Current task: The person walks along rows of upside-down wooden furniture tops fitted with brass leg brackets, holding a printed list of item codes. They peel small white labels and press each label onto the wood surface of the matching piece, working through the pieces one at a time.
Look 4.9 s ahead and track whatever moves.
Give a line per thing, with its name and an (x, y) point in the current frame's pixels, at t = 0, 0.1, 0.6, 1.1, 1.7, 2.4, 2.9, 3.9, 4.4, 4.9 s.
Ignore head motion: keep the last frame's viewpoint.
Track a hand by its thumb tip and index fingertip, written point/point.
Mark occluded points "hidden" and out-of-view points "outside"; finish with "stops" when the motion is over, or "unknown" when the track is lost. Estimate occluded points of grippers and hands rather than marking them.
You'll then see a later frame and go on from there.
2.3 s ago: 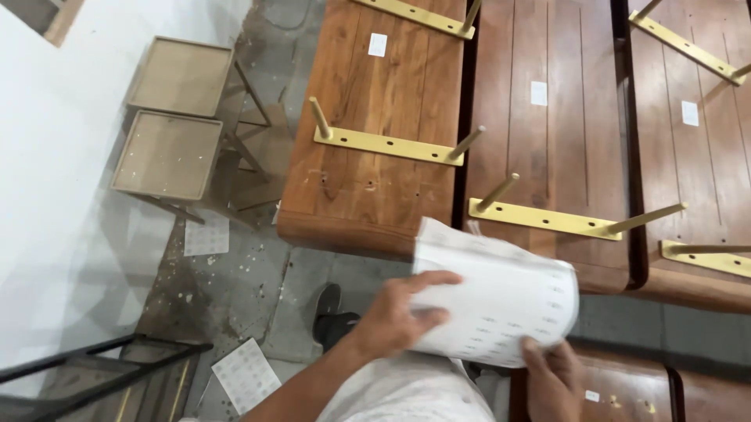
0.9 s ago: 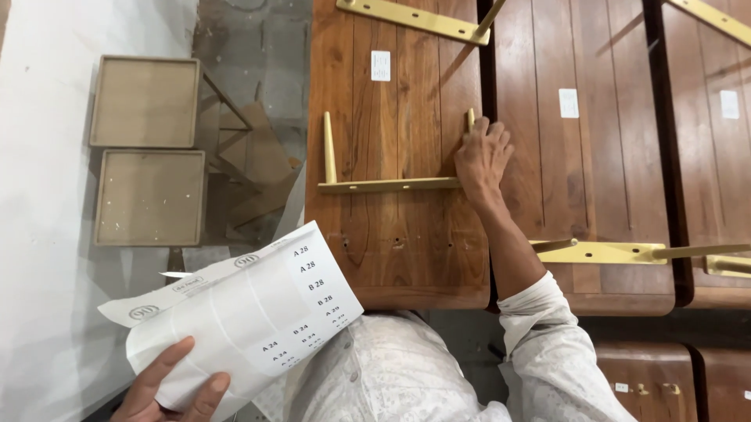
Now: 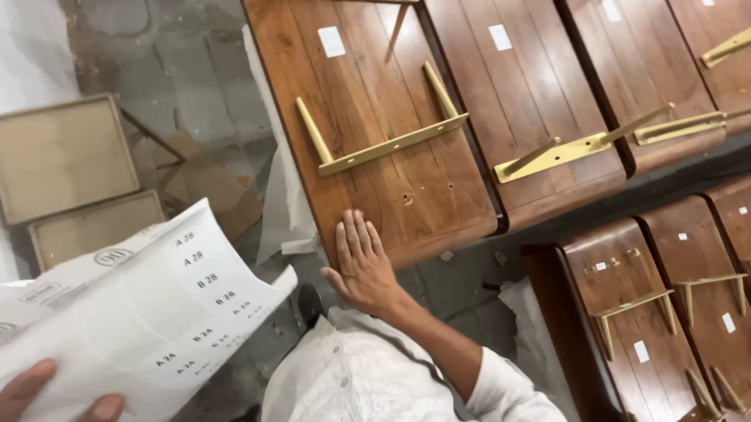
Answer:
white sheet of printed code labels: (147, 316) (153, 312) (351, 235) (365, 246) (341, 253) (270, 273) (265, 268) (292, 258) (300, 251) (310, 252)
small white code label: hidden hidden hidden hidden hidden (410, 190) (411, 182) (406, 175) (401, 169) (401, 167)
left hand: (167, 370)/(130, 321) (160, 373)/(121, 321) (315, 266)/(305, 223) (349, 281)/(345, 241) (339, 289)/(335, 243) (264, 315)/(240, 274) (261, 312)/(235, 272) (279, 303)/(257, 258) (288, 296)/(267, 250) (295, 298)/(276, 250)
right hand: (338, 253)/(359, 209) (375, 227)/(393, 191) (421, 269)/(427, 210) (413, 264)/(440, 221) (372, 275)/(373, 261) (415, 186)/(419, 182) (413, 178)/(421, 173) (418, 170)/(413, 177) (411, 166)/(409, 174) (411, 168)/(411, 174)

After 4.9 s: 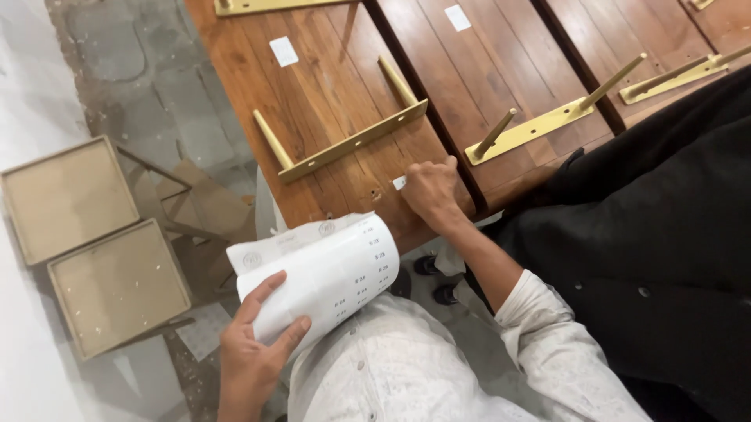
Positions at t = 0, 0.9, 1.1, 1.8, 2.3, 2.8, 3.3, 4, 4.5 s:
white sheet of printed code labels: (319, 277) (328, 284) (325, 292) (315, 291) (312, 294) (316, 292) (314, 292) (304, 297) (298, 297)
small white code label: (400, 183) (400, 203) stops
small white code label: hidden hidden hidden (355, 211) (356, 192) (354, 184) (351, 175) (340, 178) (345, 173)
left hand: (310, 323)/(287, 278) (336, 296)/(323, 271) (334, 295)/(317, 270) (302, 308)/(282, 283) (298, 317)/(276, 292) (301, 317)/(279, 292) (298, 323)/(276, 297) (293, 326)/(270, 300) (287, 327)/(265, 299)
right hand: (409, 182)/(411, 189) (352, 292)/(345, 269) (351, 289)/(348, 271) (395, 161)/(389, 156) (381, 153)/(391, 140) (373, 149)/(377, 138) (374, 143)/(375, 141) (364, 141)/(373, 136) (363, 139)/(379, 131)

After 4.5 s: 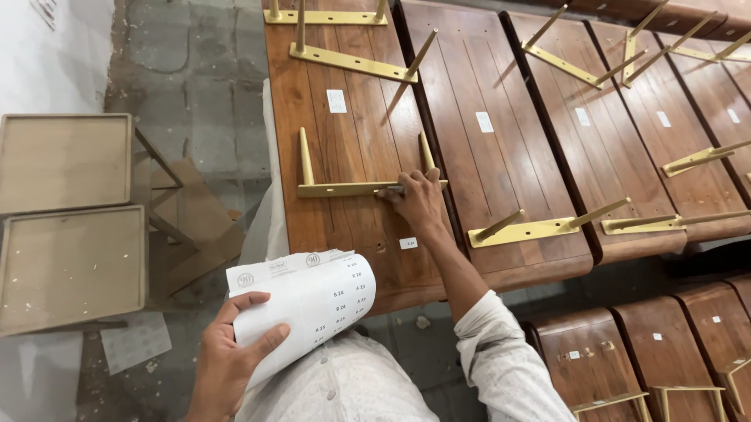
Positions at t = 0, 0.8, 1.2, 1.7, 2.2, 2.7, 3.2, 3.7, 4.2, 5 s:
white sheet of printed code labels: (303, 305) (308, 307) (303, 310) (314, 314) (322, 318) (375, 314) (360, 294) (334, 301) (455, 274) (467, 298)
brass two-legged bracket: (524, 231) (524, 231) (524, 231) (524, 231) (465, 209) (461, 195) (475, 204) stops
small white code label: (393, 190) (401, 180) (410, 185) (513, 157) stops
right hand: (387, 190)/(402, 187) (399, 177)/(406, 171) (414, 182)/(415, 173) (589, 235)/(626, 229) (518, 161)/(527, 159) (509, 155)/(520, 142) (498, 228)/(522, 213) (472, 365)/(465, 354) (521, 359)/(523, 352) (496, 319)/(500, 281)

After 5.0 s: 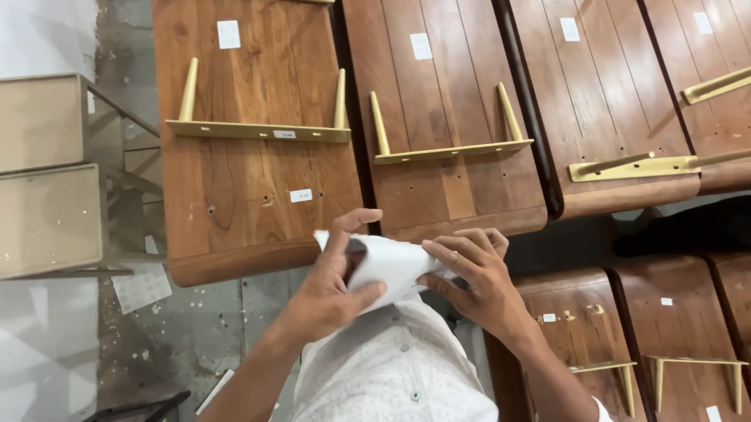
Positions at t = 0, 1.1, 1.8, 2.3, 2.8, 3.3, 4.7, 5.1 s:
white sheet of printed code labels: (381, 267) (382, 238) (354, 268) (335, 277) (337, 275) stops
left hand: (387, 295)/(376, 217) (379, 302)/(386, 274) (341, 303)/(335, 261) (322, 314)/(311, 273) (324, 314)/(314, 274) (326, 313)/(316, 273) (327, 317)/(320, 278) (328, 319)/(321, 280)
right hand: (422, 288)/(424, 247) (410, 283)/(411, 250) (444, 222)/(443, 219) (442, 166)/(442, 163) (441, 165)/(452, 151) (441, 164)/(448, 150) (450, 171)/(438, 158) (434, 162)/(436, 158)

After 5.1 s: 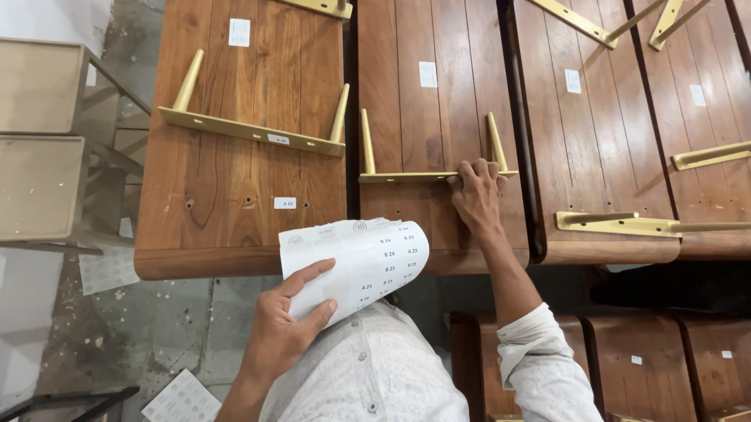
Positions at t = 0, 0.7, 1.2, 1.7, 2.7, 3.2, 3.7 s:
white sheet of printed code labels: (354, 265) (353, 269) (370, 269) (366, 264) (313, 269) (312, 264) (323, 264)
small white code label: hidden hidden hidden hidden (449, 214) (466, 215) (477, 212)
left hand: (335, 306)/(334, 267) (333, 308)/(333, 270) (351, 303)/(348, 270) (362, 302)/(360, 277) (286, 288)/(277, 257) (286, 291)/(278, 261) (298, 292)/(290, 262)
right hand: (453, 177)/(456, 173) (473, 182)/(465, 161) (394, 290)/(400, 260) (394, 296)/(399, 274) (451, 210)/(460, 206) (464, 212)/(478, 212) (480, 214)/(484, 216)

